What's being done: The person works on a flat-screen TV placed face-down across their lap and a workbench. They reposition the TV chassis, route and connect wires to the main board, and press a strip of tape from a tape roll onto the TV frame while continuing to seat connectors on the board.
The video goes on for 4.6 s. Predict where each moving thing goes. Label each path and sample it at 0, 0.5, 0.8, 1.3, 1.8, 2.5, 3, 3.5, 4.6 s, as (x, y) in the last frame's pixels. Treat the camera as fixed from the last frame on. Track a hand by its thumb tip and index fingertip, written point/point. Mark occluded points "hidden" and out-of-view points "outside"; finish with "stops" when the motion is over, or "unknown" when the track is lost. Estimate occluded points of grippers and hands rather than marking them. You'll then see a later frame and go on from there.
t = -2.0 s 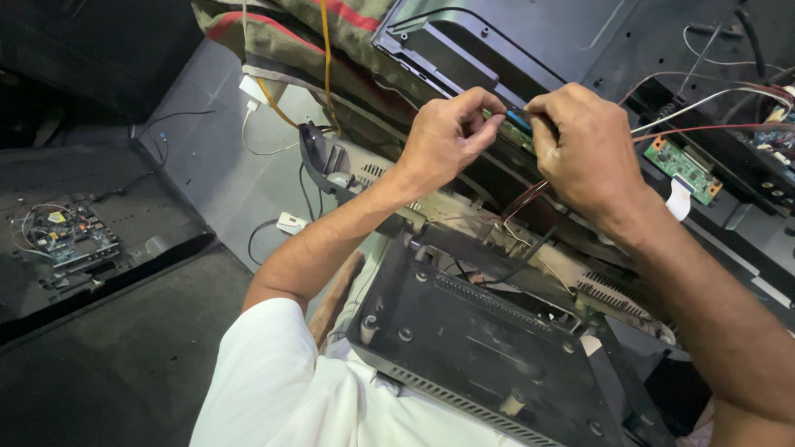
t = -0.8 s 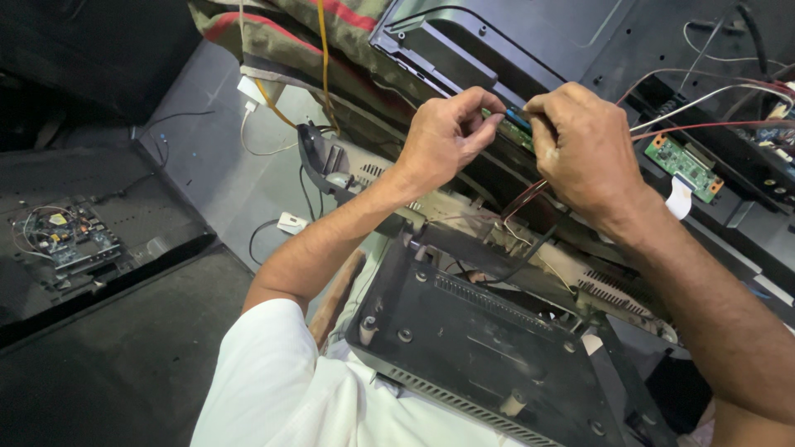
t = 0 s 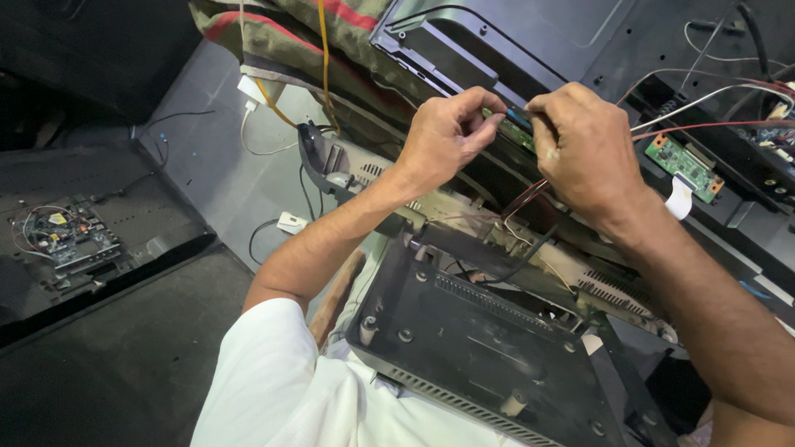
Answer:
left hand: (500, 119)/(502, 117) (502, 120)/(503, 117) (502, 120)/(504, 118) (502, 121)/(503, 114) (502, 145)/(518, 119) (507, 142)/(507, 110) stops
right hand: (530, 119)/(530, 107) (528, 121)/(529, 109) (534, 126)/(527, 113) (548, 121)/(547, 99) (541, 125)/(544, 104) (534, 119)/(537, 107) stops

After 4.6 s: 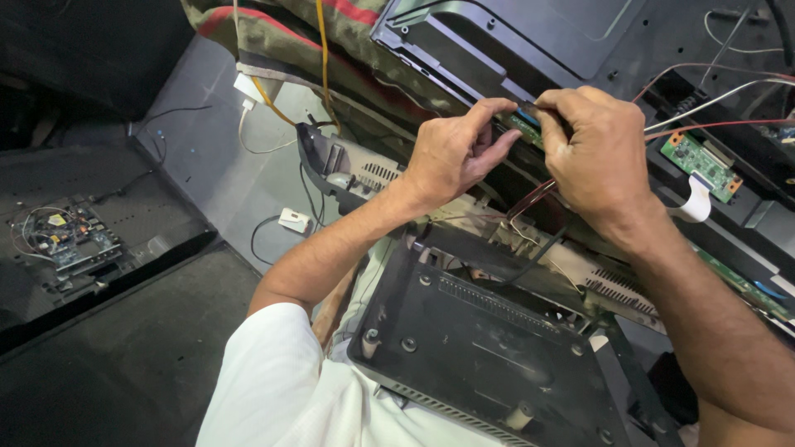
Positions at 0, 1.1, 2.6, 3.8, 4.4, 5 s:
small metal blade: (529, 106) (532, 109) (554, 108) hidden hidden hidden
right hand: (539, 114)/(537, 101) (537, 119)/(545, 109) (564, 118)/(562, 96) (552, 120)/(529, 105) (551, 123)/(536, 101) (563, 119)/(537, 102)

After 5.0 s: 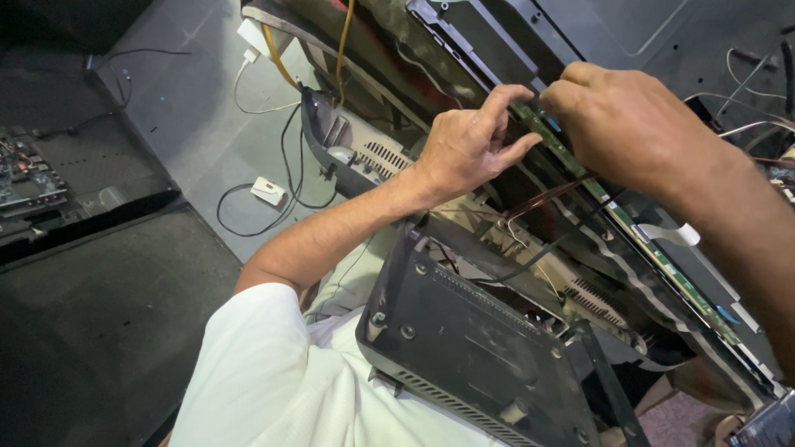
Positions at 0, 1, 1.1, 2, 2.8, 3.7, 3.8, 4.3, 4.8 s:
small metal blade: hidden (574, 136) (571, 134) (562, 128) stops
left hand: (534, 142)/(528, 92) (539, 144)/(550, 120) (540, 147)/(551, 126) (527, 150)/(545, 129) (526, 151)/(548, 131) (525, 158)/(552, 131) (524, 159)/(553, 132) (532, 151)/(545, 126) (532, 152)/(547, 127)
right hand: (573, 125)/(551, 105) (586, 146)/(589, 134) (580, 146)/(586, 138) (569, 135)/(578, 132) (571, 135)/(578, 134) (569, 131)/(578, 129) (568, 130)/(577, 128) stops

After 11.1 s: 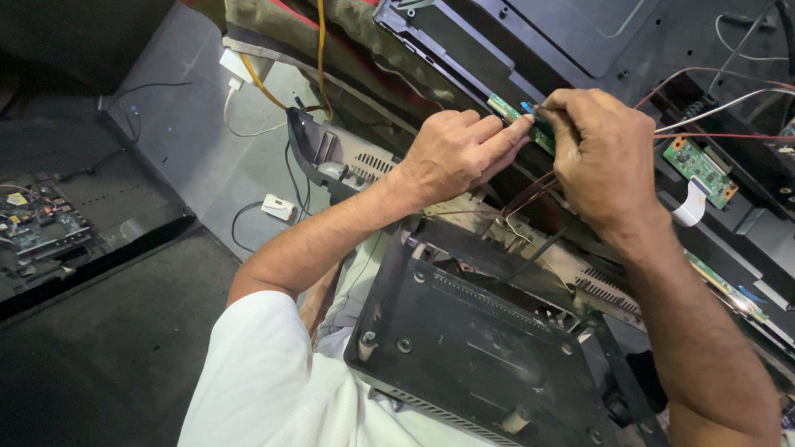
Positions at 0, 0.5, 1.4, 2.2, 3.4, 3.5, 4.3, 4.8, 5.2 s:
left hand: (518, 144)/(530, 117) (517, 143)/(530, 116) (517, 142)/(529, 115) (517, 140)/(529, 115) (517, 142)/(530, 115) (517, 142)/(530, 114) (508, 102)/(513, 83) (516, 112)/(531, 92) (515, 118)/(530, 96)

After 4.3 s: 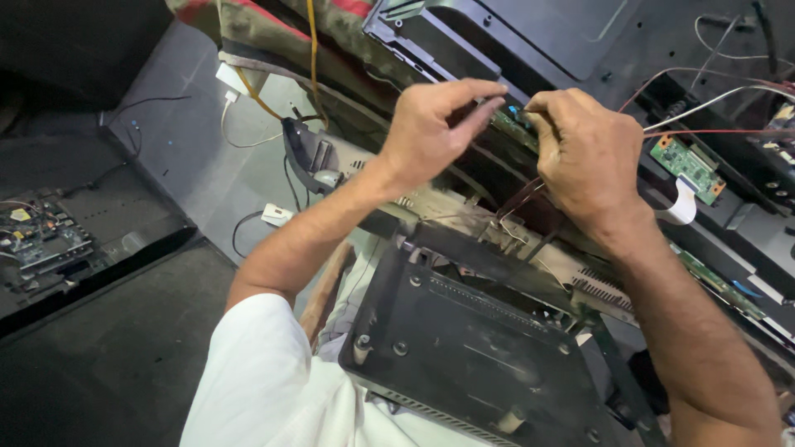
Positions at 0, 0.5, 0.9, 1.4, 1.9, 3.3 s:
blue tape strip: (514, 112) (514, 115) (512, 114) (516, 113) (523, 118) (527, 121)
left hand: (500, 109)/(504, 91) (507, 119)/(521, 100) (507, 125)/(522, 103) (510, 124)/(522, 106) (509, 118)/(512, 96) (510, 124)/(515, 110)
right hand: (527, 117)/(534, 111) (532, 116)/(538, 107) (532, 115)/(538, 106) (545, 111)/(548, 102) (537, 114)/(543, 102) (542, 123)/(547, 113)

